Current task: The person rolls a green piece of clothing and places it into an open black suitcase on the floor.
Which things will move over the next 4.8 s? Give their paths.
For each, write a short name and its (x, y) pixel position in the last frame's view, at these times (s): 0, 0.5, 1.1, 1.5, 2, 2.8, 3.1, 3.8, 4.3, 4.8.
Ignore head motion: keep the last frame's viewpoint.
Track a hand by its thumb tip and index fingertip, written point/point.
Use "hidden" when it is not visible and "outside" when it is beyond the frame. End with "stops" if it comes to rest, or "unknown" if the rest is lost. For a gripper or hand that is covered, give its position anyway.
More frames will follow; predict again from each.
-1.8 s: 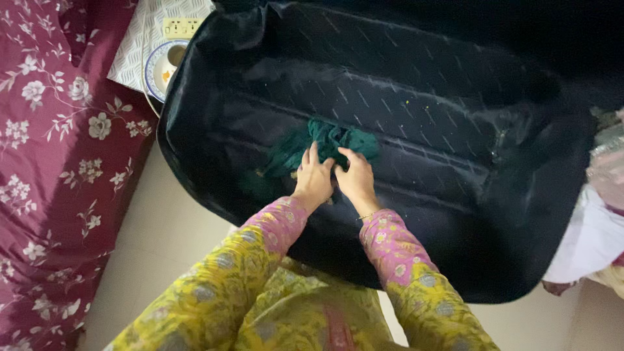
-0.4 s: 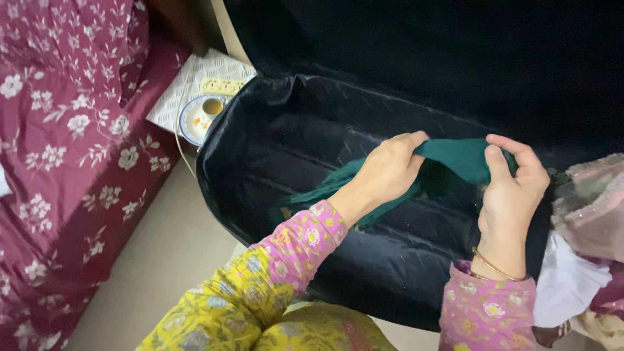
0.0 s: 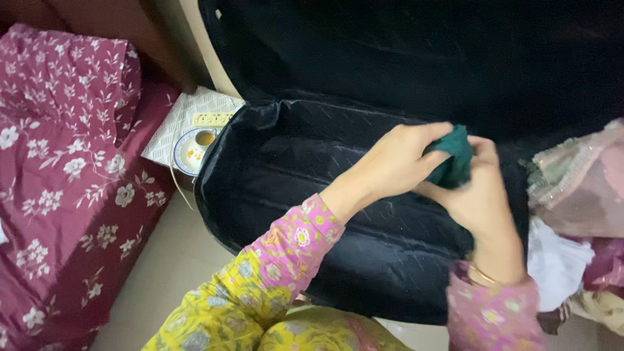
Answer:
green scarf with gold tassels: (450, 158) (426, 136) (483, 154) (595, 170) (570, 203) (623, 188) (546, 212) (543, 201) (614, 160) (527, 217)
left hand: (447, 149)/(455, 140) (344, 62)/(342, 64) (490, 128)/(473, 148) (549, 201)/(528, 218) (544, 162)/(516, 174) (561, 212)/(538, 222) (588, 211)/(573, 195) (582, 212)/(547, 196) (543, 203)/(522, 221) (548, 175)/(522, 178)
right hand: (439, 163)/(459, 137) (484, 197)/(479, 188) (501, 198)/(500, 191) outside outside/(568, 184) outside/(621, 163) (573, 190)/(541, 190) (563, 187)/(529, 190) outside/(616, 138) (604, 206)/(500, 199)

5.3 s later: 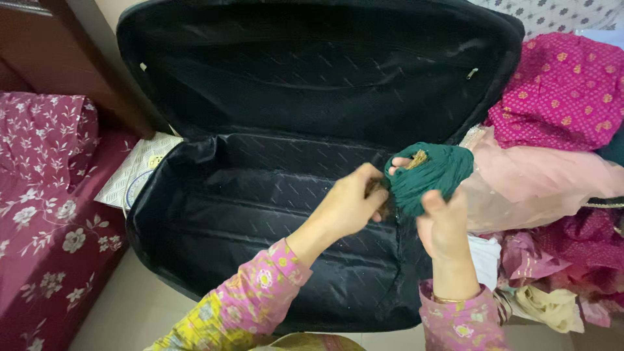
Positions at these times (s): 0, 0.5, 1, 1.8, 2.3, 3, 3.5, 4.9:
green scarf with gold tassels: (429, 175) (414, 175) (414, 191) (382, 180) (370, 178) (391, 151) (389, 148) (330, 183)
left hand: (384, 192)/(384, 188) (386, 186)/(384, 175) (396, 222)/(406, 184) (373, 191)/(375, 172) (357, 182)/(346, 161) outside (467, 264)/(471, 235) (323, 226)/(329, 167)
right hand: (429, 190)/(417, 153) (380, 198)/(393, 168) (416, 216)/(411, 181) (390, 199)/(394, 166) (365, 191)/(378, 169) (391, 156)/(401, 145) (392, 151)/(403, 142) (329, 188)/(338, 181)

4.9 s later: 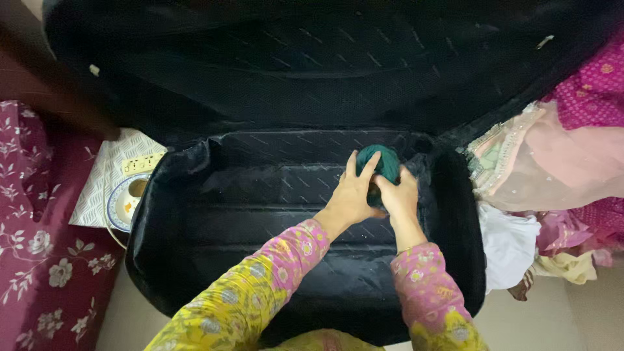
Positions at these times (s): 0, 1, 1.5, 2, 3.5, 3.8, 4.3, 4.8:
green scarf with gold tassels: (378, 171) (397, 169) (387, 174) (386, 167) (346, 184) (393, 179) (407, 172) (413, 190)
left hand: (381, 219)/(378, 153) (370, 223)/(368, 204) (363, 238)/(359, 219) (360, 240)/(356, 221) (336, 223)/(335, 203) (336, 226)/(337, 205) stops
right hand: (376, 176)/(383, 167) (398, 172)/(411, 165) (381, 183)/(393, 165) (379, 176)/(392, 159) (344, 195)/(355, 181) (389, 187)/(404, 178) (400, 185)/(414, 166) (418, 199)/(430, 187)

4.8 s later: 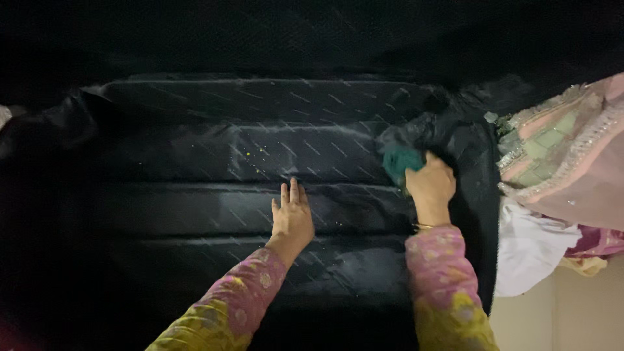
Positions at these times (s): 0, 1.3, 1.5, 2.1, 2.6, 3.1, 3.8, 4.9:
green scarf with gold tassels: (404, 163) (389, 178) (335, 175) (353, 198) (362, 203) (375, 195) (376, 150) (280, 148)
left hand: (303, 218)/(297, 184) (311, 218)/(305, 187) (311, 216)/(305, 187) (308, 214)/(307, 193) (318, 212)/(320, 199) (315, 203)/(308, 195) (313, 207)/(308, 200) (293, 213)/(289, 204)
right hand: (410, 176)/(427, 158) (385, 191)/(406, 176) (337, 184)/(354, 167) (348, 211)/(368, 197) (361, 212)/(374, 202) (371, 204)/(391, 197) (379, 156)/(398, 143) (283, 161)/(294, 136)

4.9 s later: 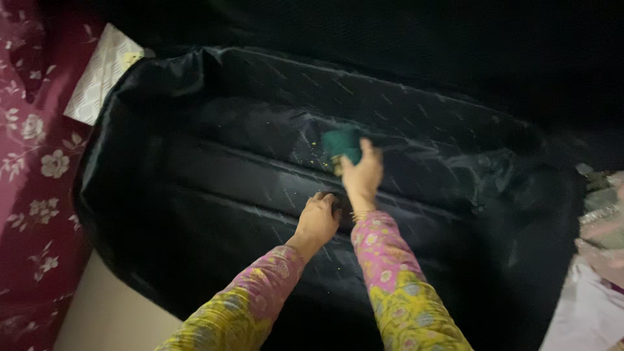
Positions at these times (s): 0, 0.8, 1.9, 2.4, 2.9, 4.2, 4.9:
green scarf with gold tassels: (343, 146) (302, 122) (262, 171) (289, 176) (271, 174) hidden (225, 109)
left hand: (337, 212)/(335, 201) (331, 208)/(327, 197) (306, 204)/(299, 192) (285, 206)/(284, 201) (285, 213)/(279, 206) (240, 218)/(229, 216) (253, 206)/(248, 204)
right hand: (342, 159)/(361, 138) (312, 135)/(300, 110) (279, 173)/(253, 170) (300, 169)/(285, 167) (282, 166)/(262, 167) (286, 240)/(271, 228) (233, 119)/(222, 89)

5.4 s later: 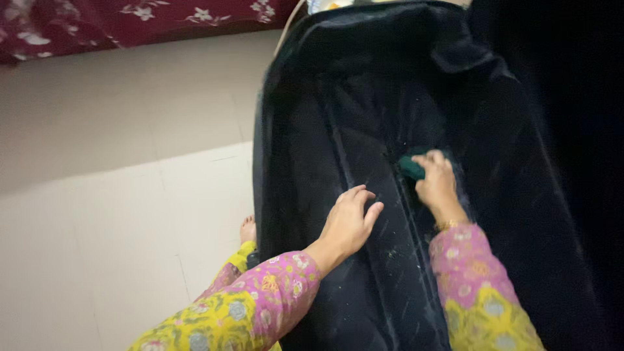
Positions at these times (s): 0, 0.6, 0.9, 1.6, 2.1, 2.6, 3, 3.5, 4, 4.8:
green scarf with gold tassels: (413, 167) (442, 201) (428, 204) (417, 246) (413, 259) (416, 277) (417, 294) stops
left hand: (379, 206)/(370, 196) (406, 252)/(403, 230) (397, 249)/(394, 232) (384, 229)/(391, 210) (398, 233)/(393, 232) (406, 248)/(395, 241) (400, 258)/(394, 245) (391, 261)/(387, 248) (388, 259)/(383, 247) (390, 246)/(381, 230)
right hand: (426, 182)/(414, 160) (451, 219)/(448, 190) (434, 219)/(426, 195) (401, 264)/(396, 234) (396, 266)/(392, 241) (401, 281)/(398, 255) (462, 286)/(460, 282) (437, 273)/(439, 261) (451, 288)/(452, 276) (425, 264)/(426, 258)

